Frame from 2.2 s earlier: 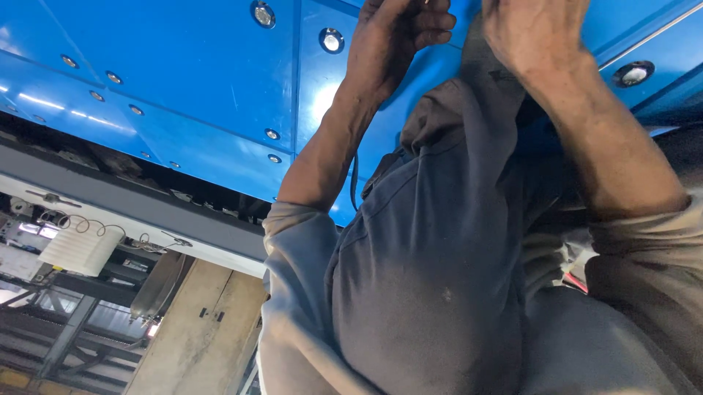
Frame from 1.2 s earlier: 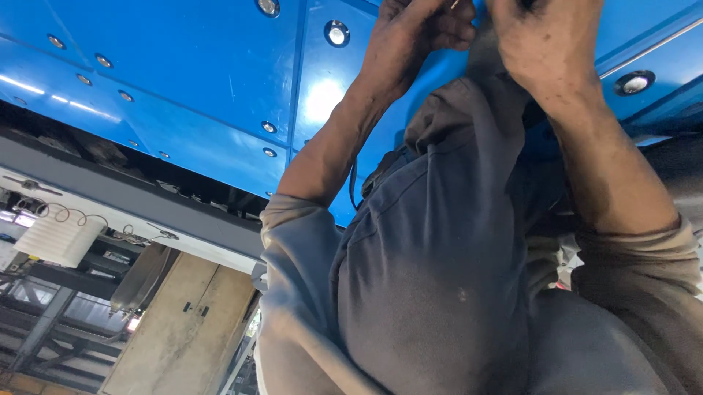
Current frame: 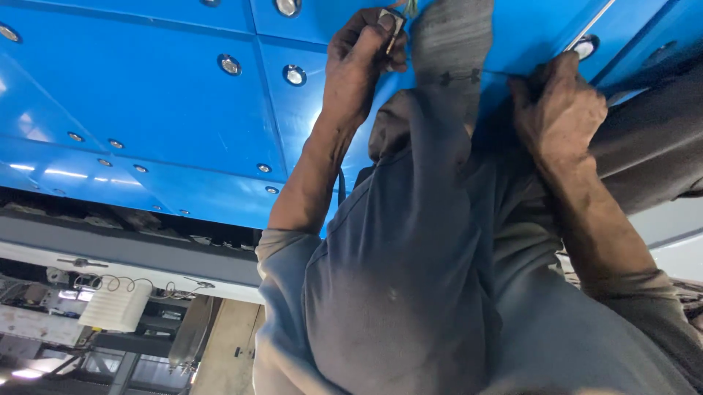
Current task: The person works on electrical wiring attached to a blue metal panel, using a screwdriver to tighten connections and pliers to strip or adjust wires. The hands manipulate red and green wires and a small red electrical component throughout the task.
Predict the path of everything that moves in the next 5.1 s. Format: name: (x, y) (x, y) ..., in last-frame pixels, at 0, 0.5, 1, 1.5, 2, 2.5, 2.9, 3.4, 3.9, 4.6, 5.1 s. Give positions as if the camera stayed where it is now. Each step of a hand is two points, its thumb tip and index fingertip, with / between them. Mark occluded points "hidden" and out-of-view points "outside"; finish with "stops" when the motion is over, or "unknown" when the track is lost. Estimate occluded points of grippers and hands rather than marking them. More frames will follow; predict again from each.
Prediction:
black-handled screwdriver: (568, 50) (584, 93) (567, 63) (456, 28) (445, 26) (433, 24) (423, 23) (435, 23) (446, 19) (455, 13) (453, 11)
black plug insert with cable: (392, 24) (402, 42) (415, 46) (373, 30) (342, 25) (353, 25) (380, 27) (395, 29) (396, 23) (403, 25) (399, 20)
left hand: (383, 24)/(396, 25) (391, 37)/(407, 36) (403, 37)/(416, 21) (359, 33)/(369, 22) (321, 10)/(343, 25) (336, 13)/(353, 25) (363, 20)/(372, 46) (373, 20)/(397, 44) (367, 17)/(402, 37) (376, 18)/(408, 40) (370, 20)/(398, 10)
right hand: (518, 87)/(557, 74) (569, 131)/(598, 118) (513, 92)/(528, 65) (452, 36)/(456, 19) unknown

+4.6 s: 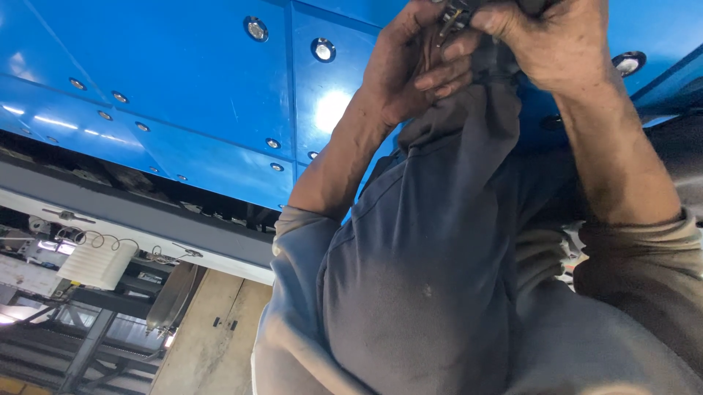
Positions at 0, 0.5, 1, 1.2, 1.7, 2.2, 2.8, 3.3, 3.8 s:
black-handled screwdriver: (532, 5) (530, 4) (534, 4) (571, 22) (631, 125) (601, 134) (601, 126) (596, 128) (613, 126)
black plug insert with cable: (458, 13) (456, 7) (460, 0) (467, 1) (488, 2) (475, 3) hidden hidden (491, 9)
left hand: (431, 2)/(464, 29) (427, 3)/outside (464, 21)/(461, 1) (465, 19)/(472, 1) (466, 11)/(472, 1) (477, 13)/(481, 4) (478, 23)/(481, 4) (479, 27)/(484, 10) (492, 31)/(496, 3)
right hand: (494, 20)/(489, 20) (487, 14)/(486, 19) (496, 13)/(498, 13) (532, 49)/(550, 2) (609, 184)/(658, 150) (623, 203)/(657, 193) (615, 193)/(658, 187) (611, 195)/(644, 186) (634, 199)/(694, 177)

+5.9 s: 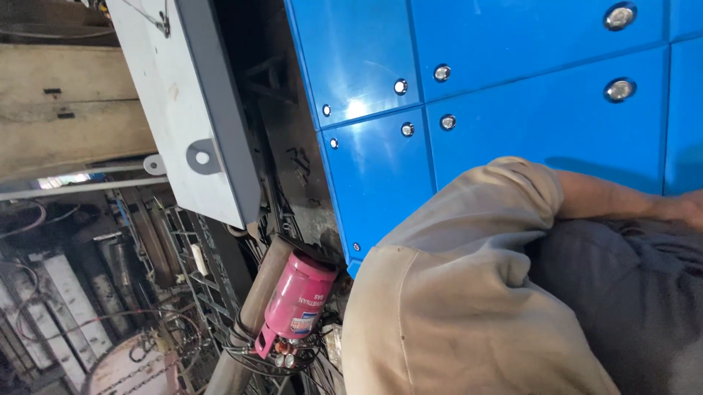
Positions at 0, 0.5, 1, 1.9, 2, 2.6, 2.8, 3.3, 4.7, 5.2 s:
black-handled screwdriver: hidden hidden (697, 170) (636, 141) (635, 138) (636, 117) (633, 107) (610, 106) (592, 150) (588, 159)
black plug insert with cable: hidden hidden (601, 84) (522, 68) (521, 71) (522, 44) (523, 32) (498, 45) (517, 56) (489, 65)

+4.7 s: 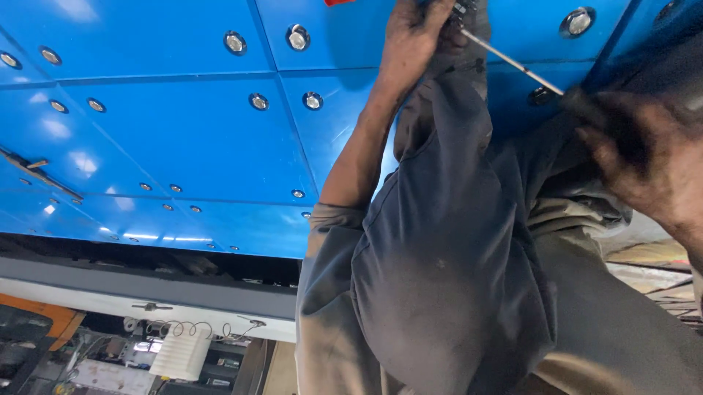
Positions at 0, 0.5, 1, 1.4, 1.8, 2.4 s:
black-handled screwdriver: (567, 98) (570, 105) (559, 112) (560, 114) (557, 118) (555, 117)
black plug insert with cable: (459, 11) (430, 31) (438, 42) (437, 52) (443, 51) (451, 44)
left hand: outside (415, 7)/(437, 20) (426, 22)/(448, 35) (421, 34)/(434, 36) (435, 42)/(449, 47) (435, 34)/(450, 38)
right hand: (588, 136)/(607, 100) (592, 143)/(603, 114) (578, 150)/(581, 118) (584, 147)/(585, 119) (586, 145)/(595, 134) (582, 144)/(577, 123)

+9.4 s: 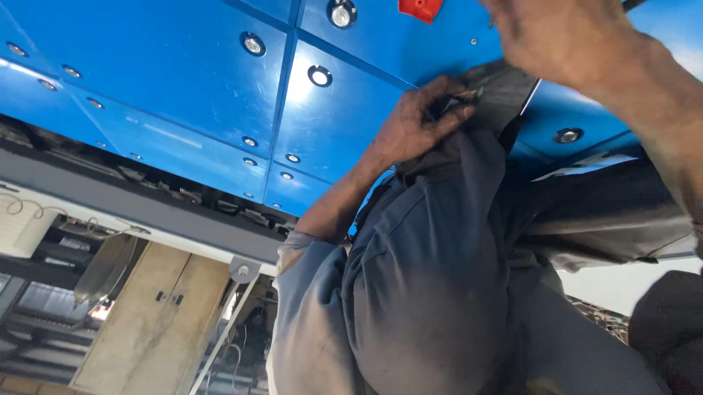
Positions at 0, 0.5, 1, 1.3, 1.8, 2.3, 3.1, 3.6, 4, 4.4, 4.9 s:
black plug insert with cable: (446, 105) (437, 98) (440, 97) (431, 120) (469, 81) (455, 74) (507, 46) (496, 45) (497, 29) (503, 28) (496, 30)
red plug housing half: (420, 8) hidden hidden hidden hidden hidden hidden (430, 36) (491, 34) (494, 36) (483, 37)
left hand: (469, 114)/(468, 93) (457, 107)/(455, 86) (452, 116)/(454, 92) (433, 139)/(447, 114) (463, 111)/(468, 93) (463, 91)/(467, 86) unknown

